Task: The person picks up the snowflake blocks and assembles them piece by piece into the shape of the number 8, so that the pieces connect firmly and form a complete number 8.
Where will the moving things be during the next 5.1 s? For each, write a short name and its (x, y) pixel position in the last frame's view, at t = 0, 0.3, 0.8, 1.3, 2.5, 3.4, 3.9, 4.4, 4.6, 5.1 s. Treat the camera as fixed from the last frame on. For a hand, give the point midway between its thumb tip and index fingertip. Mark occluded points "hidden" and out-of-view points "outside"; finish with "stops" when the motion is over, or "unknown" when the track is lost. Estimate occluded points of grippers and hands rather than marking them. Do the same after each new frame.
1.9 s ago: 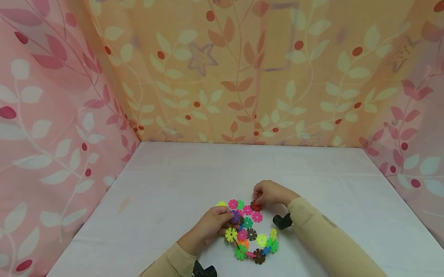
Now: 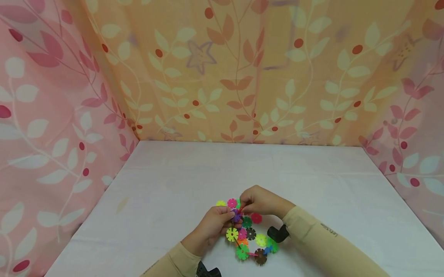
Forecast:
brown snowflake block: hidden hidden (253, 201) (249, 202) (242, 208) (239, 215) stops
pink snowflake block: (257, 219) (257, 219) (257, 219) (257, 219) (257, 219) (255, 218) (248, 210) stops
right hand: (241, 214) (241, 208) (251, 206) (249, 204) (242, 212) (254, 220) (248, 211) stops

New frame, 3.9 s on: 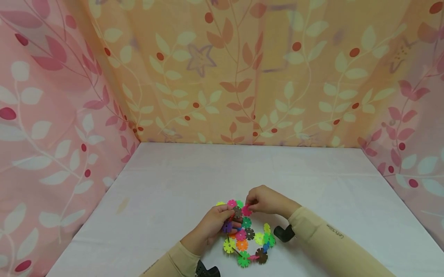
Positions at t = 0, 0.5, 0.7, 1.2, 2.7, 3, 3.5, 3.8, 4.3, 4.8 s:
pink snowflake block: (247, 210) (246, 209) (245, 210) (244, 209) (240, 210) (239, 215) (238, 215) (238, 214) hidden hidden

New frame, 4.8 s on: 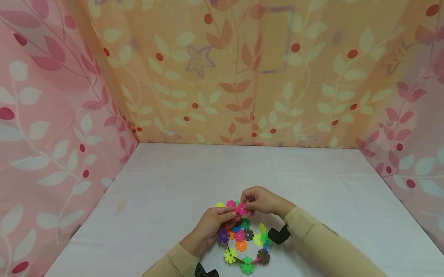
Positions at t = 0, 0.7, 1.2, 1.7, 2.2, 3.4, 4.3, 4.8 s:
brown snowflake block: hidden hidden hidden hidden hidden (226, 228) (221, 233) (218, 237)
pink snowflake block: (241, 209) (243, 204) (242, 208) (239, 211) (233, 214) (234, 215) (229, 220) (223, 222)
teal snowflake block: (245, 223) (245, 223) (245, 223) (245, 223) hidden (240, 211) (237, 213) (231, 215)
right hand: (242, 210) (240, 206) (241, 209) (238, 210) (243, 225) (240, 216) (237, 216) (240, 238)

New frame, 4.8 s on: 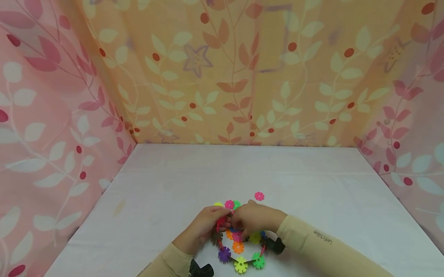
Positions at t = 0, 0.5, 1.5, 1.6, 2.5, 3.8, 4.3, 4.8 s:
brown snowflake block: (216, 237) (215, 237) (216, 237) (216, 237) (218, 236) (221, 239) (220, 243) (224, 244)
pink snowflake block: (237, 236) (239, 237) (235, 208) (235, 207) (234, 207) (236, 207) (234, 212) (238, 213)
right hand: (238, 238) (237, 239) (235, 207) (235, 207) (234, 208) (245, 211) (254, 225) (247, 219)

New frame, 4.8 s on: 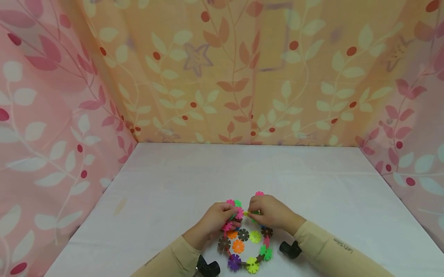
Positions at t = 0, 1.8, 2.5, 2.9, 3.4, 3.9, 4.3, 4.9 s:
multicolored snowflake block ring: (246, 239) (233, 226) (236, 227) (239, 232) (239, 241) (236, 242) (238, 238) (240, 241)
brown snowflake block: (224, 244) (213, 239) (221, 243) (230, 254) (232, 266) (233, 269) (238, 265) (238, 269)
pink snowflake block: (228, 226) (211, 221) (215, 228) (218, 238) (219, 251) (218, 257) (222, 256) (222, 258)
teal snowflake block: hidden (214, 212) (216, 218) (219, 228) (219, 240) (215, 247) (218, 246) (219, 247)
pink snowflake block: (238, 213) (221, 205) (220, 210) (220, 220) (218, 232) (215, 237) stops
yellow snowflake block: (255, 236) (255, 236) (255, 236) (256, 207) (252, 214) (245, 212) (244, 205) (245, 206)
pink snowflake block: (230, 203) hidden (227, 185) stops
green snowflake block: (237, 204) hidden (247, 193) stops
left hand: (239, 213) (219, 206) (219, 211) (225, 213) (230, 220) (236, 220) (236, 218) (240, 219)

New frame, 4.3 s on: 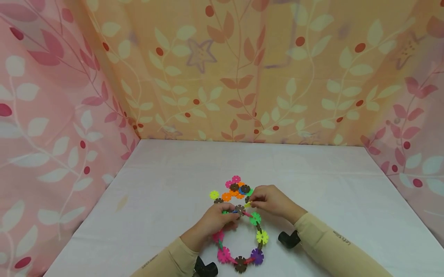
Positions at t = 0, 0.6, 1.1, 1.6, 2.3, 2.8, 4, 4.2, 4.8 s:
multicolored snowflake block ring: (240, 237) (242, 240) (243, 243) (244, 242) (243, 239) (244, 237) (264, 242) (264, 242) (264, 239)
brown snowflake block: (240, 264) (240, 268) (238, 270) (239, 269) (241, 268) (244, 266) (281, 264) (281, 264) (280, 261)
pink snowflake block: (224, 255) (225, 257) (223, 259) (224, 257) (226, 257) (227, 255) (264, 268) (264, 268) (262, 265)
teal snowflake block: (220, 245) (221, 246) (221, 247) (222, 245) (223, 246) (224, 244) (255, 263) (255, 263) (253, 259)
pink snowflake block: (218, 236) (220, 237) (220, 238) (221, 236) (221, 236) (222, 234) (247, 257) (246, 258) (245, 253)
left hand: (239, 217) (242, 218) (245, 221) (244, 219) (243, 217) (243, 215) (257, 217) (256, 216) (256, 210)
right hand: (248, 207) (249, 208) (251, 210) (253, 210) (254, 211) (253, 212) (259, 202) (265, 193) (264, 198)

